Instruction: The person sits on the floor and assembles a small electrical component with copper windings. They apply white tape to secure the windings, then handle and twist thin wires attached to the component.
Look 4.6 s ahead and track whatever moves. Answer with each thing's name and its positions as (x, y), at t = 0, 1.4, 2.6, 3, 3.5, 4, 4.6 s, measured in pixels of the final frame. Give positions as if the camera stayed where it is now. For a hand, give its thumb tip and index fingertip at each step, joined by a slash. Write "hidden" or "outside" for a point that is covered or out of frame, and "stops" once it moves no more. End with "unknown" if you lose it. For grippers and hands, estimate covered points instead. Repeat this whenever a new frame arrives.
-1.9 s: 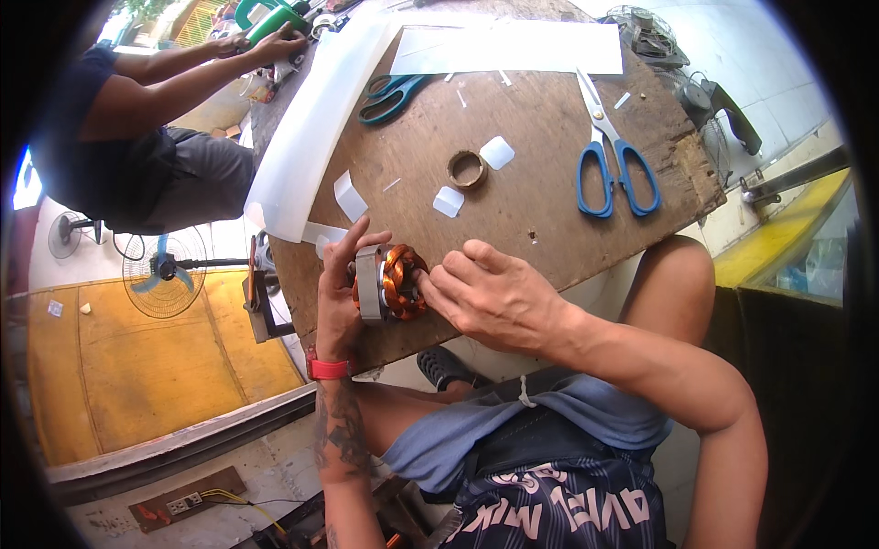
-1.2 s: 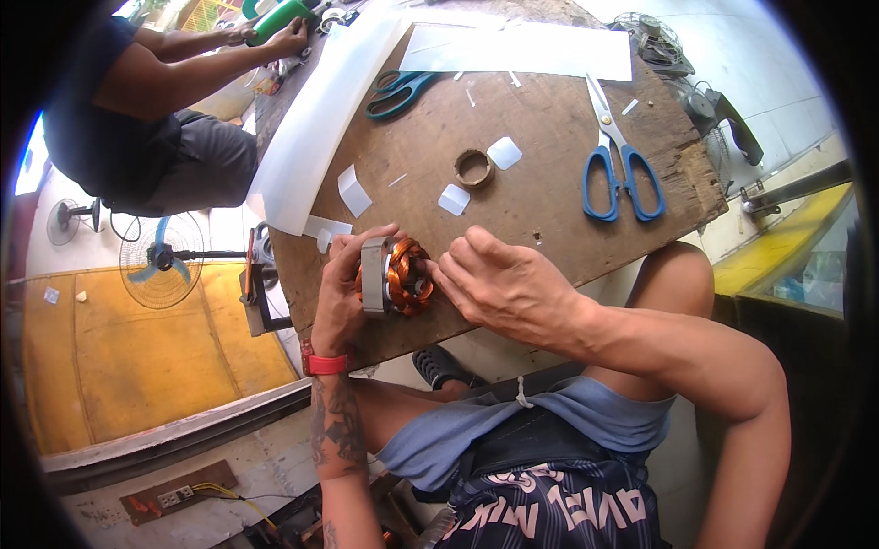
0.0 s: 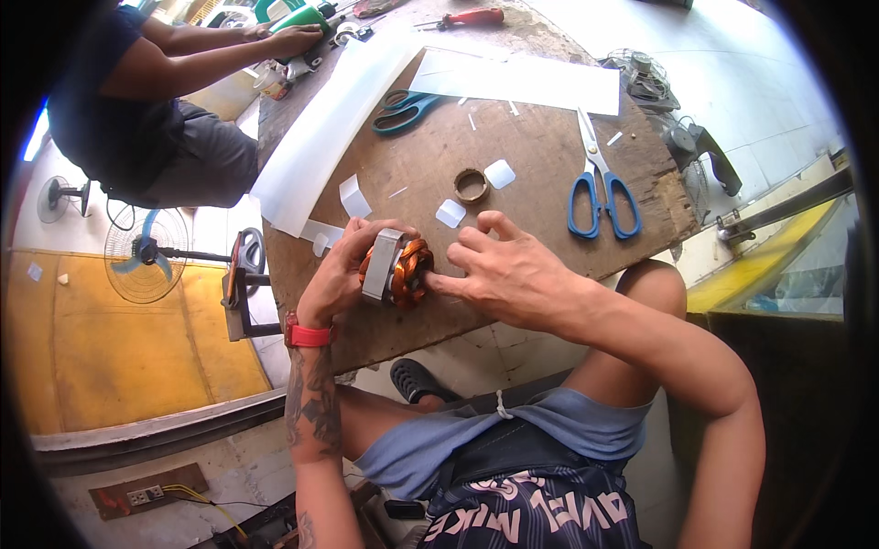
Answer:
left hand: (401, 277)/(409, 232) (408, 299)/(385, 243) (408, 299)/(388, 243) (411, 298)/(387, 240) (410, 297)/(390, 241) (409, 297)/(389, 238) (403, 300)/(382, 242)
right hand: (462, 284)/(445, 277) (441, 280)/(435, 256) (430, 274)/(434, 264) (432, 274)/(433, 262) (434, 281)/(430, 268) (435, 281)/(425, 269) (447, 302)/(428, 273)

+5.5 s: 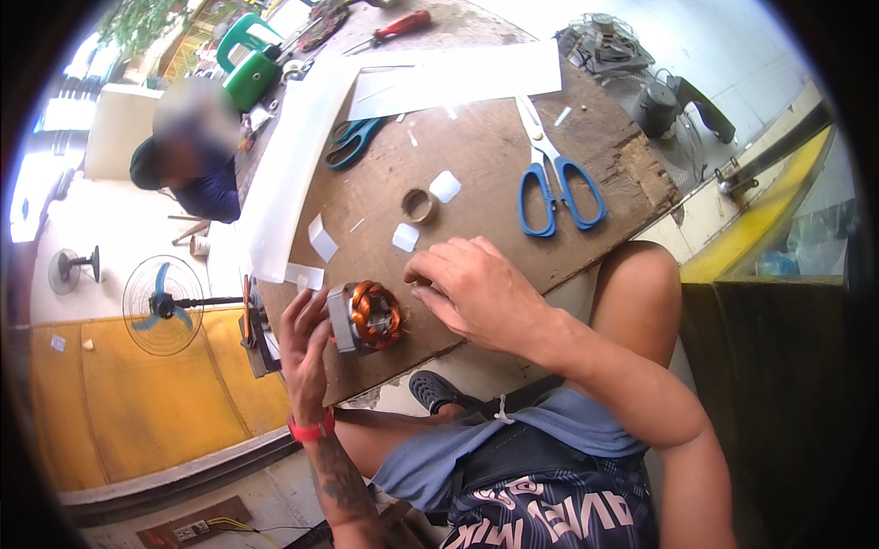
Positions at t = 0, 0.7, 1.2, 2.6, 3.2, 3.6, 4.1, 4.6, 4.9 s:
motor stator with copper windings: (365, 317) (357, 324) (356, 325) (360, 330) (359, 335) (359, 334) (364, 324) (374, 313) (366, 304)
left hand: (328, 325)/(311, 291) (357, 321)/(353, 299) (358, 321)/(359, 306) (347, 315)/(361, 307) (347, 310)/(364, 309) (357, 327)/(365, 314) (365, 334)/(364, 305) (335, 306)/(327, 282) (348, 309)/(328, 263)
right hand: (423, 297)/(411, 280) (382, 296)/(363, 280) (383, 295)/(361, 281) (389, 298)/(373, 286) (387, 300)/(373, 289) (389, 299)/(375, 285) (391, 304)/(380, 285) (421, 286)/(407, 245) (359, 361)/(359, 228)

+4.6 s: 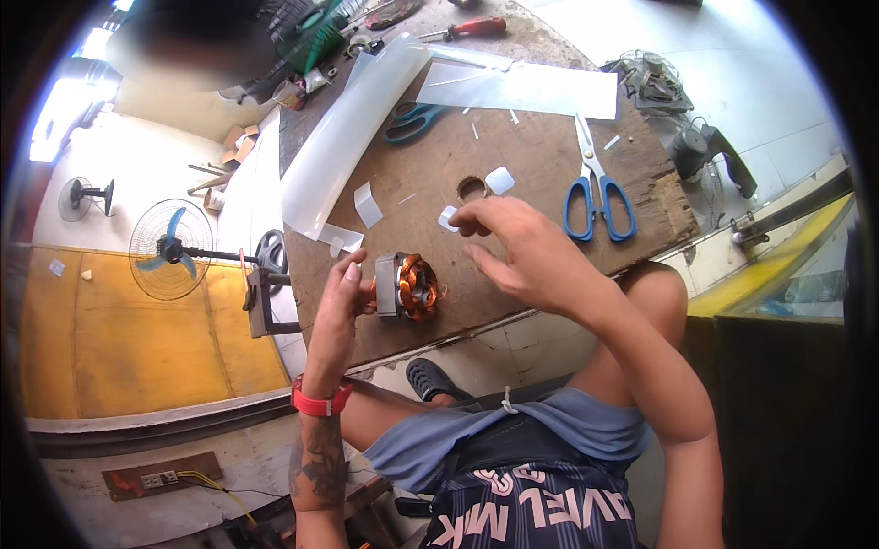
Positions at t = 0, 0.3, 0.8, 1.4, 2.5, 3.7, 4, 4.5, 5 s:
motor stator with copper windings: (404, 285) (410, 268) (348, 256) (366, 280) (408, 255) (419, 268) stops
left hand: (369, 271)/(361, 248) (393, 272)/(378, 227) (293, 272)/(300, 235) (330, 286)/(330, 259) (391, 273)/(409, 264) (417, 308)/(409, 297) (403, 308)/(406, 284) (408, 298)/(406, 279) (416, 308)/(409, 299)
right hand: (464, 264)/(458, 224) (392, 324)/(415, 200) (479, 198)/(479, 234) (431, 252)/(438, 272) (414, 286)/(427, 266) (442, 313)/(434, 280) (424, 313)/(432, 279) (426, 308)/(423, 268) (438, 315)/(431, 281)

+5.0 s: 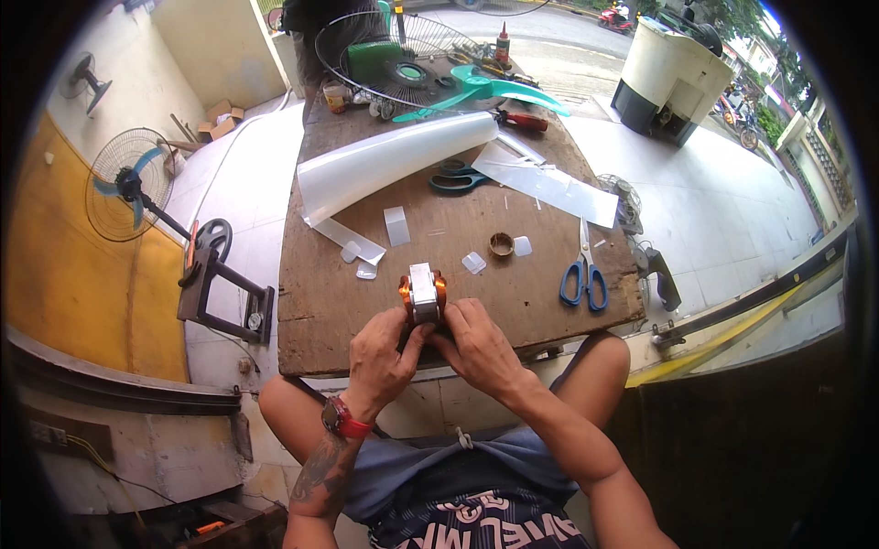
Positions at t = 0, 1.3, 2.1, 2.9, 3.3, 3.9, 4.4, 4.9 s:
left hand: (423, 329)/(412, 321) (405, 297)/(423, 300) (437, 349)/(412, 277) (499, 324)/(514, 262) (483, 263)/(478, 211) (467, 333)/(465, 313) (340, 306)/(398, 336) (298, 333)/(371, 303)
right hand: (434, 342)/(439, 310) (417, 324)/(432, 309) (443, 341)/(427, 317) (462, 344)/(457, 370) (466, 350)/(462, 378) (475, 373)/(470, 385) (453, 299)/(468, 316) (449, 289)/(456, 300)

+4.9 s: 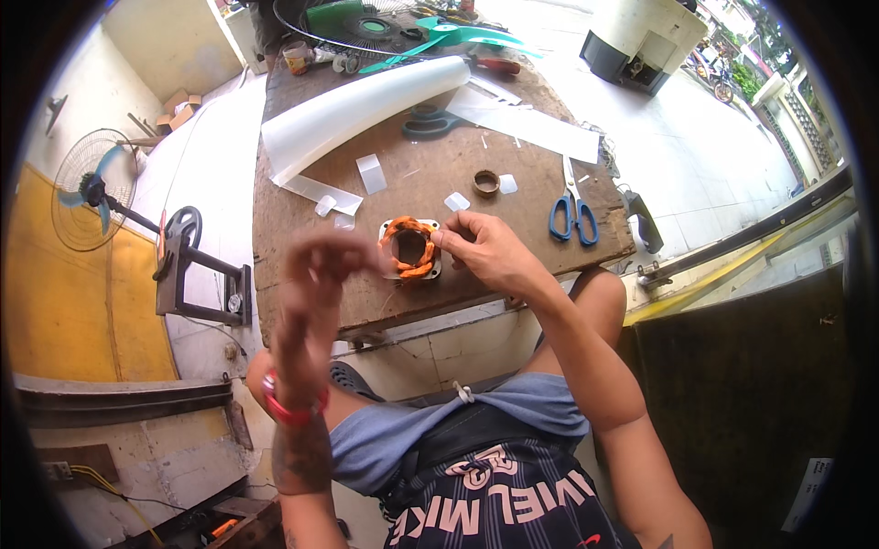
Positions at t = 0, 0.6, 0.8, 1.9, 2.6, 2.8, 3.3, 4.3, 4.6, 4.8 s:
motor stator with copper windings: (409, 248) (416, 263) (417, 264) (420, 269) (420, 267) (420, 269) (421, 270) (397, 273) stops
left hand: (276, 284)/(355, 244) (409, 242)/(409, 211) (417, 236)/(418, 224) (401, 249)/(396, 238) (412, 310)/(419, 269) (416, 306)/(421, 273) (437, 308)/(423, 284) (390, 305)/(388, 289) (393, 316)/(381, 258) (404, 326)/(393, 229)
right hand: (433, 232)/(441, 244) (449, 197)/(451, 193) (468, 231)/(460, 221) (428, 255)/(425, 233) (471, 308)/(466, 283) (437, 302)/(426, 278) (453, 297)/(449, 277) (409, 303)/(406, 281) (413, 297)/(410, 267) (406, 259)/(414, 221)

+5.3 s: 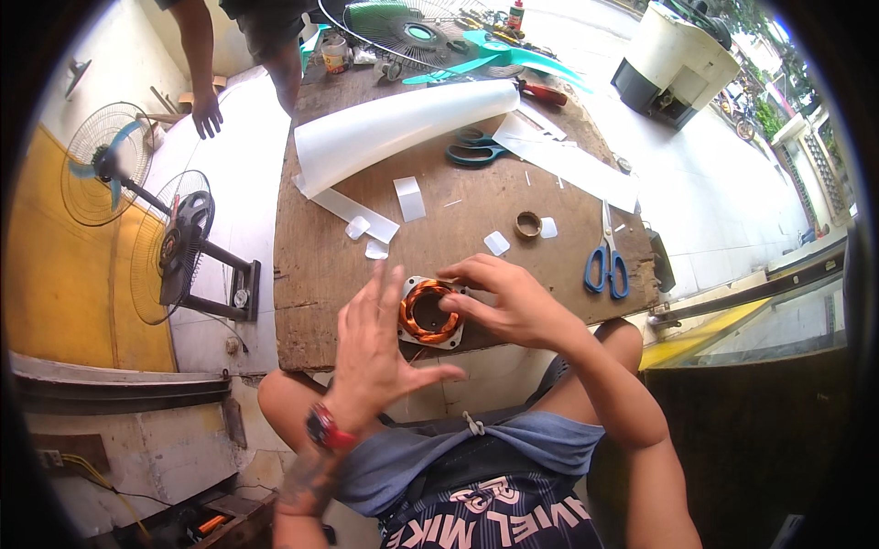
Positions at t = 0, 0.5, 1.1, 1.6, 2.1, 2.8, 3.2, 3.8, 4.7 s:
left hand: (462, 355)/(419, 265) (489, 424)/(458, 412) (412, 285)/(431, 239) (428, 298)/(446, 267) (427, 297)/(437, 283) (442, 354)/(412, 281) (452, 347)/(429, 291) (417, 495)/(425, 438) (442, 374)/(434, 257)
right hand: (445, 310)/(442, 280) (432, 318)/(410, 192) (513, 224)/(498, 236) (524, 233)/(485, 248) (496, 256)/(478, 254) (459, 334)/(442, 278) (464, 317)/(444, 262) (422, 285)/(392, 229) (510, 287)/(492, 233)

